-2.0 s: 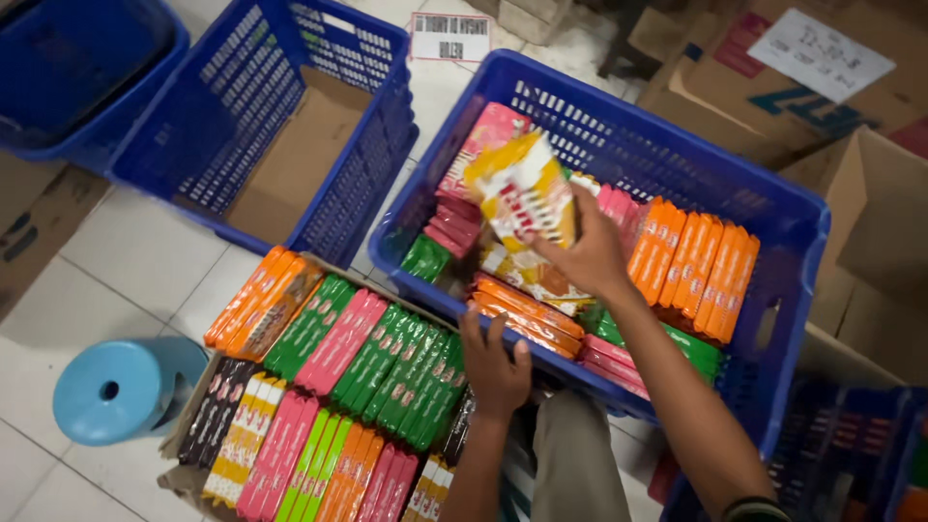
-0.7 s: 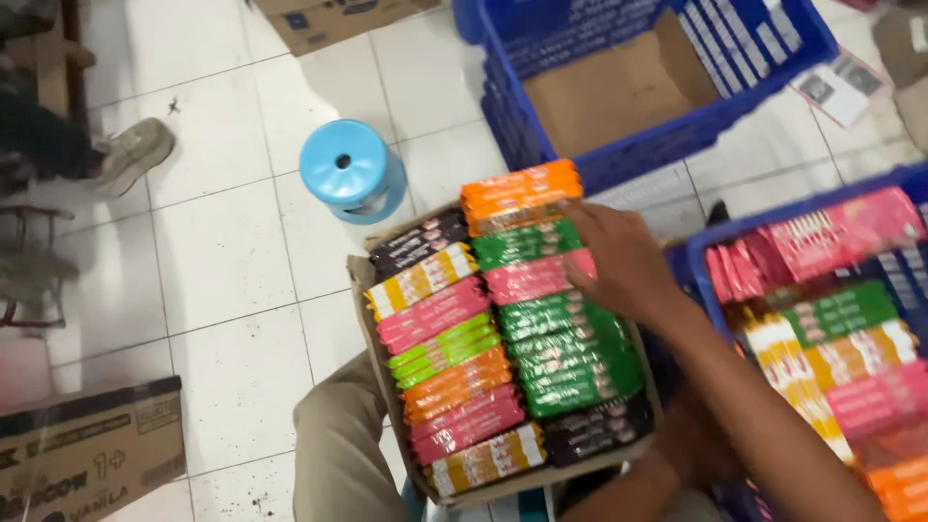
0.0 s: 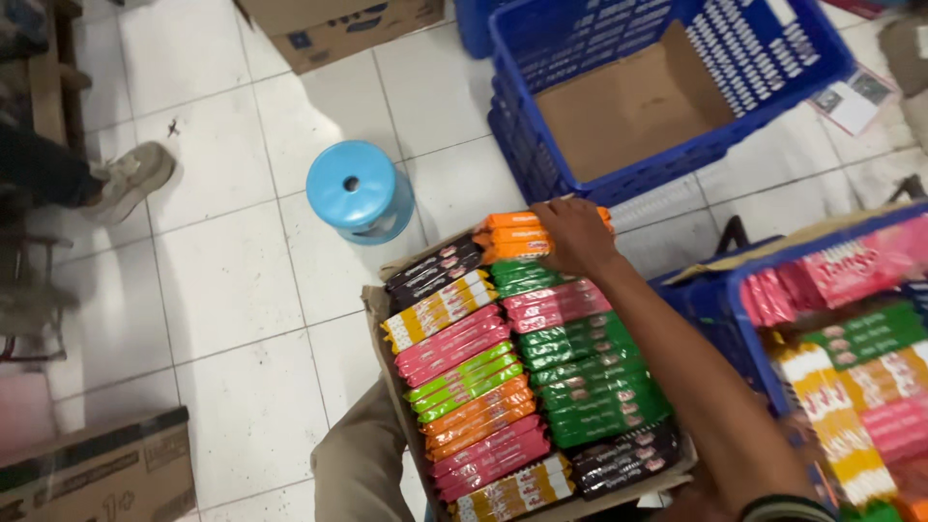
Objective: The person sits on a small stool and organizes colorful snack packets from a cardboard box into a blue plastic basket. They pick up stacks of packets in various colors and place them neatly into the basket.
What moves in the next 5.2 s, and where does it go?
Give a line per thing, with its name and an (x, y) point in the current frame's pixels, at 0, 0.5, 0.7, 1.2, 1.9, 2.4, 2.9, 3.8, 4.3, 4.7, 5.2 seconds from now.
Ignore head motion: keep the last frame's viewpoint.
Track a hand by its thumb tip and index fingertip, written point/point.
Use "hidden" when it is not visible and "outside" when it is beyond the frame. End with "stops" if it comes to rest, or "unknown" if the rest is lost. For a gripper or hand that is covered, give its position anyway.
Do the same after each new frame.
orange wafer packet stack: (539, 232) outside outside outside stops
yellow and white wafer packet stack: (513, 490) (513, 490) (513, 490) (513, 490) (513, 490) (513, 490) (527, 489) (529, 486) outside outside outside
left hand: (811, 482)/(801, 438) (766, 480)/(762, 441) (779, 489)/(774, 446) (775, 492)/(765, 445) (760, 482)/(762, 451) (633, 502)/(630, 482) outside/(506, 490) (521, 520)/(503, 465) outside (842, 516)/(843, 489) (817, 456)/(783, 434)
right hand: (547, 265)/(535, 214) outside outside (921, 426)/outside (866, 442)/(865, 426) (787, 509)/(819, 489) (786, 502)/(839, 510) outside outside (899, 514)/outside outside

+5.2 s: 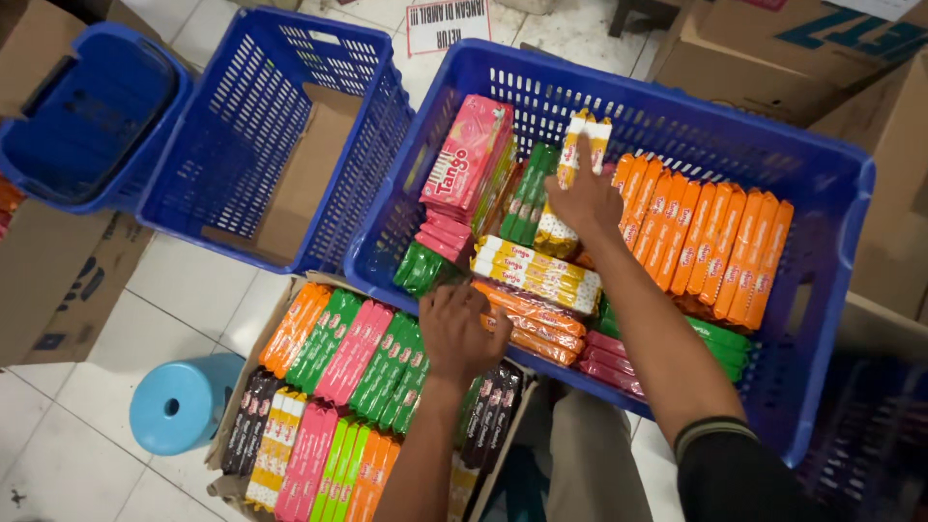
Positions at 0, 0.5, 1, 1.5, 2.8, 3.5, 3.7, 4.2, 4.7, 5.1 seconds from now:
dark brown wafer packet stack: (490, 413) (490, 413) (490, 413) (490, 413) (485, 368) (541, 154) (548, 171) (557, 173) stops
left hand: (506, 320)/(486, 323) (501, 319)/(485, 327) (484, 314)/(481, 318) (468, 463)/(446, 439) (401, 504)/(369, 427) (476, 313)/(467, 321) (472, 310)/(464, 320) (472, 312)/(465, 323) (462, 319)/(463, 314) outside/(465, 515)
right hand: (550, 190)/(588, 142) (557, 205)/(554, 179) (522, 254)/(528, 233) (498, 382)/(523, 334) (510, 414)/(497, 370) (512, 168)/(546, 143) (518, 188)/(554, 167) (514, 195)/(522, 186) (508, 255)/(512, 234) (499, 360)/(531, 325)

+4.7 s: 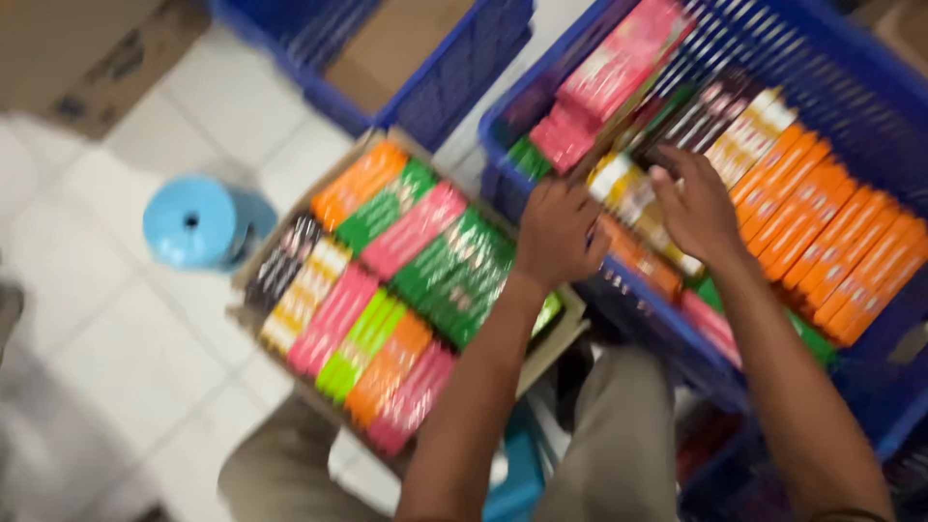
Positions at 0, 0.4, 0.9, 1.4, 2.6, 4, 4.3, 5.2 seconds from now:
pink wafer packet stack: (410, 397) (410, 397) (410, 397) (410, 397) (456, 368) (685, 94) (682, 93) (672, 93)
light blue rectangular plastic stool: (522, 464) (522, 464) (491, 491) (491, 485) (506, 454) stops
left hand: (601, 229)/(600, 225) (497, 452)/(487, 422) (533, 520)/(495, 506) (527, 511)/(496, 499) (450, 420)/(427, 374) (592, 215)/(574, 226) (593, 214)/(574, 227) (598, 213)/(581, 219)
right hand: (654, 183)/(663, 164) (607, 288)/(648, 265) (618, 307)/(653, 286) (616, 304)/(644, 296) (522, 368)/(511, 347) (683, 62)/(734, 69) (666, 76)/(699, 68) (635, 162)/(650, 117)

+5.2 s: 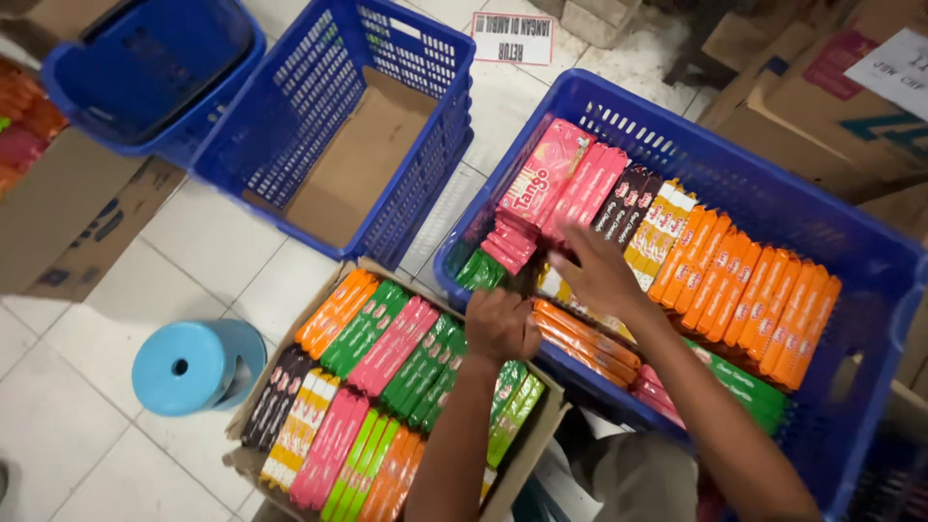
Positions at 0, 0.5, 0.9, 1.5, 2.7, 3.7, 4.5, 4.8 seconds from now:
orange wafer packet stack: (393, 476) (393, 476) (415, 439) (416, 433) (542, 261) (481, 246) (520, 274) (520, 295)
left hand: (535, 321)/(524, 324) (449, 513)/(421, 474) outside/(376, 502) outside/(375, 497) (459, 298)/(454, 254) (460, 296)/(460, 254) (459, 297)/(463, 255) (462, 301)/(464, 261)
right hand: (558, 266)/(562, 227) (607, 396)/(627, 378) (619, 386)/(648, 387) (607, 419)/(627, 400) (522, 270)/(570, 222) (510, 298)/(519, 241) (546, 306)/(527, 282) (536, 303)/(509, 274)

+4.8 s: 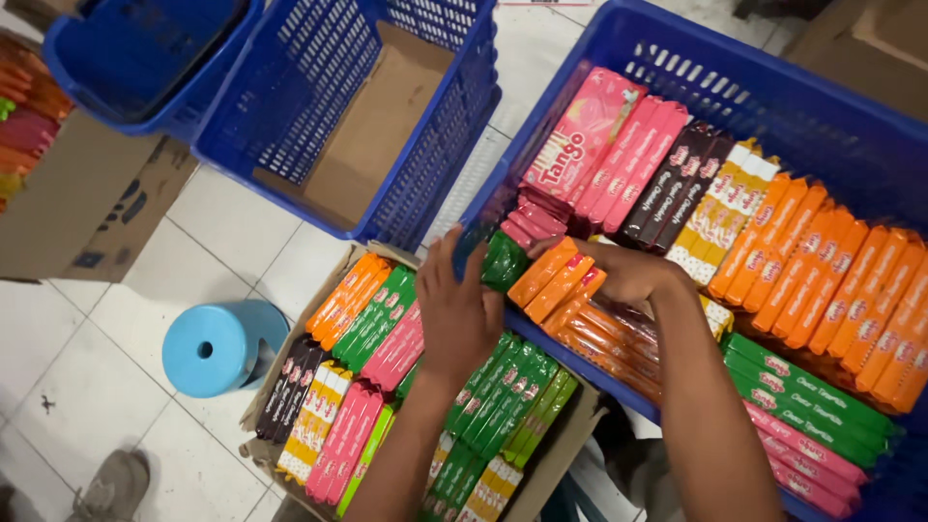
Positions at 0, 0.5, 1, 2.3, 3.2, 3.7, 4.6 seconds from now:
orange wafer packet stack: (557, 284) (533, 277) (542, 285) (541, 294) stops
dark green wafer packet stack: (518, 403) (518, 403) (518, 403) (518, 403) (512, 416) (484, 455) (543, 203)
left hand: (486, 299)/(488, 252) (486, 297)/(490, 254) (484, 296)/(492, 255) (476, 395)/(450, 350) outside outside (470, 277)/(467, 244)
right hand: (576, 298)/(543, 263) (516, 288)/(510, 234) (531, 304)/(524, 264) (586, 212)/(582, 166) (515, 446)/(486, 427) (516, 482)/(490, 430) (601, 177)/(572, 135)

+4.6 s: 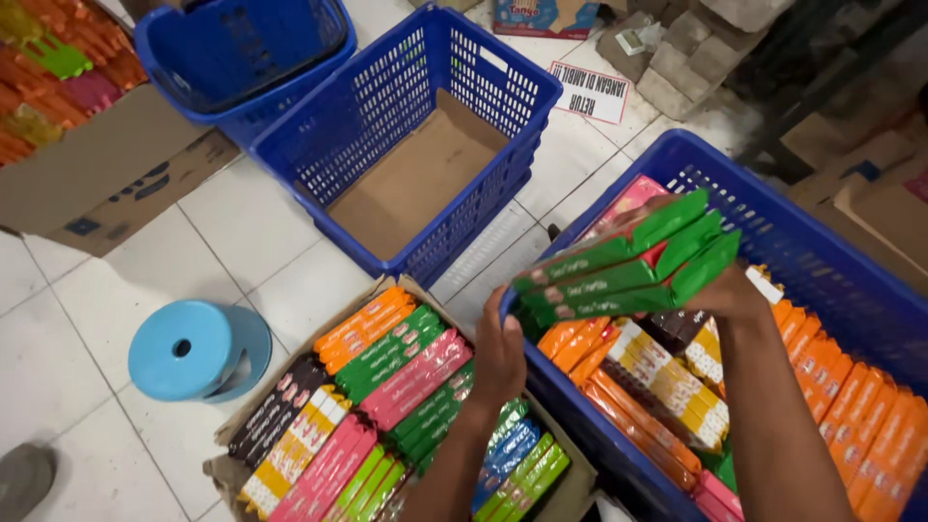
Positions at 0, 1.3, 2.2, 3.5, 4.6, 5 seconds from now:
dark green wafer packet stack: (624, 264) (557, 299) stops
lime green wafer packet stack: (368, 487) (368, 487) (365, 479) (552, 511) (559, 271) (531, 274)
left hand: (510, 321)/(509, 290) (502, 326)/(507, 290) outside/(356, 502) outside (614, 358)/(574, 291) (615, 360)/(575, 294)
right hand: (672, 255)/(648, 215) (583, 325)/(577, 307) (653, 333)/(627, 316) outside/(572, 510) (593, 299)/(625, 254) (584, 305)/(594, 257)

